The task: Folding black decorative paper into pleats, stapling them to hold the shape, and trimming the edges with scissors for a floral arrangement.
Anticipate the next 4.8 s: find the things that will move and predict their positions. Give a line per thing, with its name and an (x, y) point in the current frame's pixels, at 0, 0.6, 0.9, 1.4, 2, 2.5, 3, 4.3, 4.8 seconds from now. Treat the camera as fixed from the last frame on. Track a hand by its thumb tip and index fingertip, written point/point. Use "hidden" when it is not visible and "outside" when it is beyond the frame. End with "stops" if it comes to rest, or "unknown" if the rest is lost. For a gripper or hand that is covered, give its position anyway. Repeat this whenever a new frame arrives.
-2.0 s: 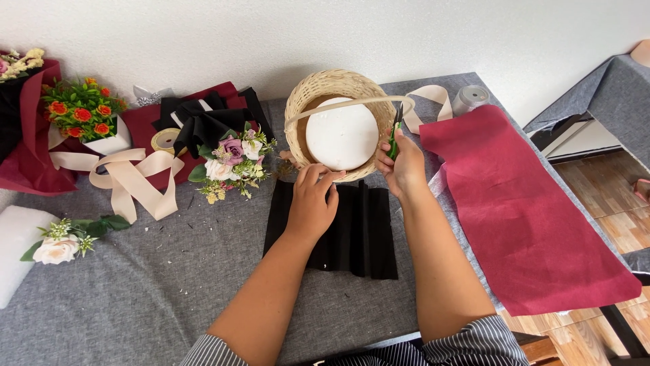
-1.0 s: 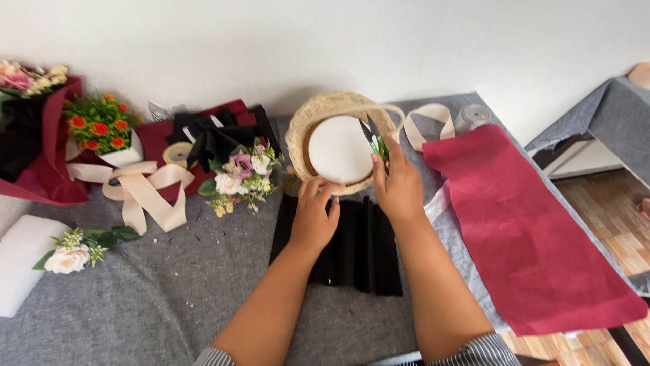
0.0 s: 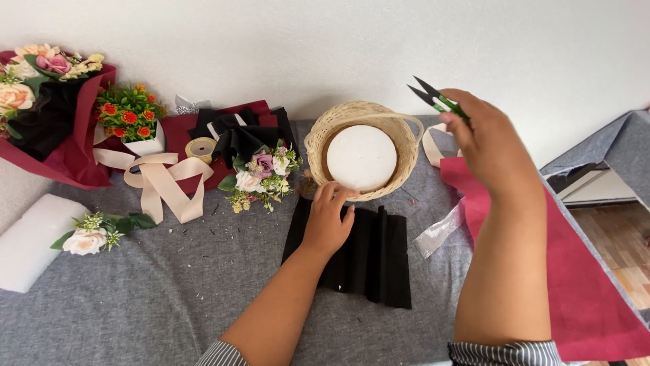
green-handled thread snips: (437, 100) (411, 123) (407, 123) (425, 117) (422, 123) (433, 122) (420, 130) (420, 150) (419, 138)
right hand: (445, 118)/(433, 100) (419, 129)/(409, 115) (414, 129)/(403, 115) (436, 127)/(428, 113) (433, 132)/(427, 123) (445, 132)/(440, 132) (427, 141)/(428, 141) (435, 158)/(437, 183) (426, 146)/(440, 170)

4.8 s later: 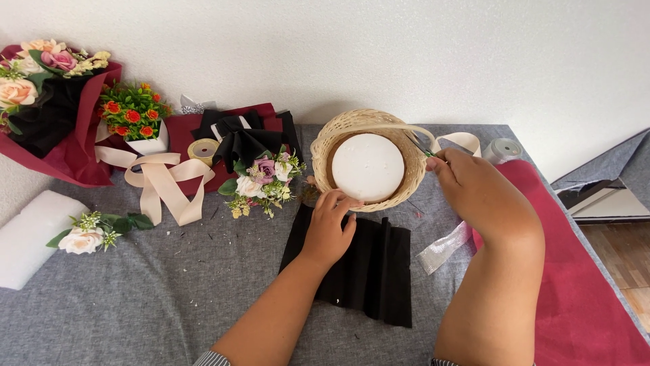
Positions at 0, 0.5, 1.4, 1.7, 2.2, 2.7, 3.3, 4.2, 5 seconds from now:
right hand: (435, 160)/(448, 186) (449, 161)/(442, 181) (445, 163)/(455, 193) (450, 163)/(451, 190) (445, 165)/(450, 191) (434, 163)/(444, 188) (438, 161)/(440, 185) (430, 162)/(446, 187) (436, 159)/(428, 165)

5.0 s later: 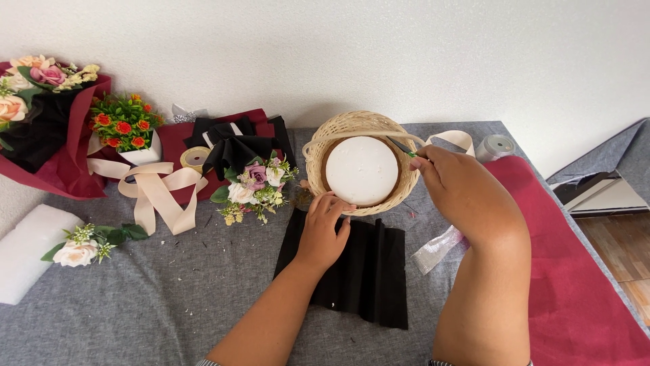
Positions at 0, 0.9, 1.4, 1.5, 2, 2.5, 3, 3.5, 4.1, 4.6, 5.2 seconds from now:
green-handled thread snips: (408, 151) (407, 153) (408, 153) (408, 154) (409, 153) (412, 154) (410, 144) (405, 150) (404, 143) (424, 136) (422, 144)
right hand: (423, 159)/(417, 165) (424, 159)/(416, 166) (422, 159)/(416, 165) (424, 161)/(416, 168) (420, 159)/(414, 162) (426, 160)/(419, 163) (418, 153)/(425, 174) (410, 160)/(414, 159) (409, 153)/(418, 170) (427, 151)/(437, 169) (428, 156)/(427, 179)

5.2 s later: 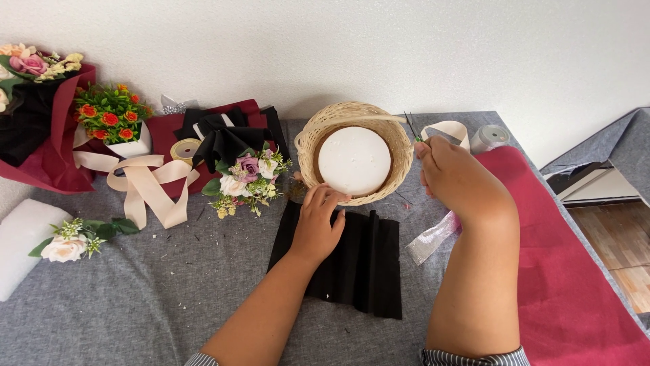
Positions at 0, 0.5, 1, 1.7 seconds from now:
green-handled thread snips: (416, 134) (431, 130) stops
right hand: (422, 146)/(422, 169) (441, 139)/(439, 156) (440, 143)/(438, 159) (444, 140)/(447, 167)

